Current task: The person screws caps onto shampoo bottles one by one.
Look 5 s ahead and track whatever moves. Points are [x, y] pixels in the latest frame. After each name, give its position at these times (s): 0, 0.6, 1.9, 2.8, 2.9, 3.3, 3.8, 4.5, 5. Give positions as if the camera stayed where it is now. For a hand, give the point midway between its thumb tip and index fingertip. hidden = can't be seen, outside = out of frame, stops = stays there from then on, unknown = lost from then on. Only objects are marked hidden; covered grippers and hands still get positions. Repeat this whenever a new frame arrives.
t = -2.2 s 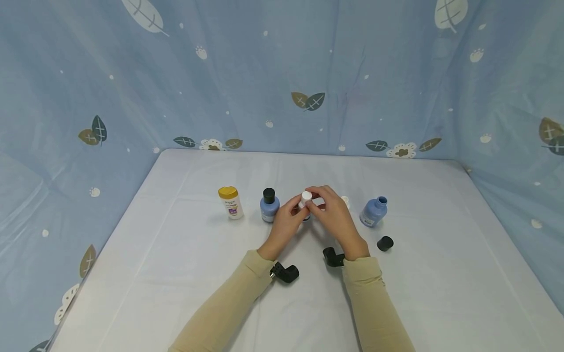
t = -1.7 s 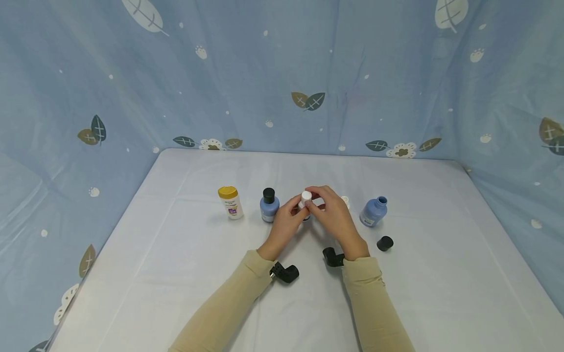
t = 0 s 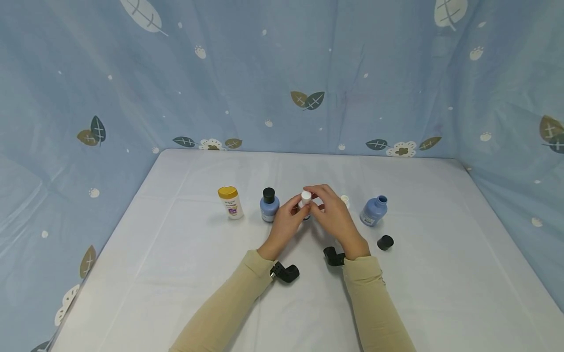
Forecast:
left hand: [307, 200] [308, 200] [307, 201] [307, 196] [309, 196] [308, 196] [305, 196] [325, 202] [334, 208]
right hand: [305, 196] [305, 198] [303, 197] [323, 181] [324, 183] [337, 183] [333, 192] [342, 207] [351, 218]

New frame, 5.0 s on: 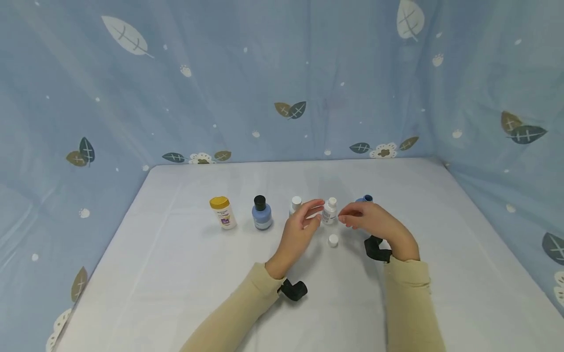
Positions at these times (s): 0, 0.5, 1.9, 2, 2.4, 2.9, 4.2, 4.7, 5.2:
small white bottle cap: [333, 241] [333, 241] [330, 238] [331, 236] [340, 227] [342, 213] [331, 197] stops
left hand: [321, 208] [327, 208] [337, 206] [336, 207] [335, 207] [335, 206] [331, 204] stops
right hand: [338, 218] [330, 233] [329, 236] [330, 235] [337, 224] [340, 213] [328, 198] stops

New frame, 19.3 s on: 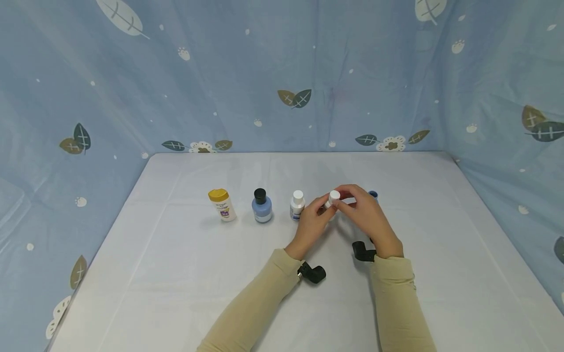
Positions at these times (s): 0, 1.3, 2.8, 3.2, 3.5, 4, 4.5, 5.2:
left hand: [335, 200] [334, 199] [335, 202] [339, 201] [337, 197] [341, 193] [356, 199] [369, 213]
right hand: [334, 197] [333, 196] [332, 193] [341, 185] [346, 182] [364, 178] [371, 198] [376, 228]

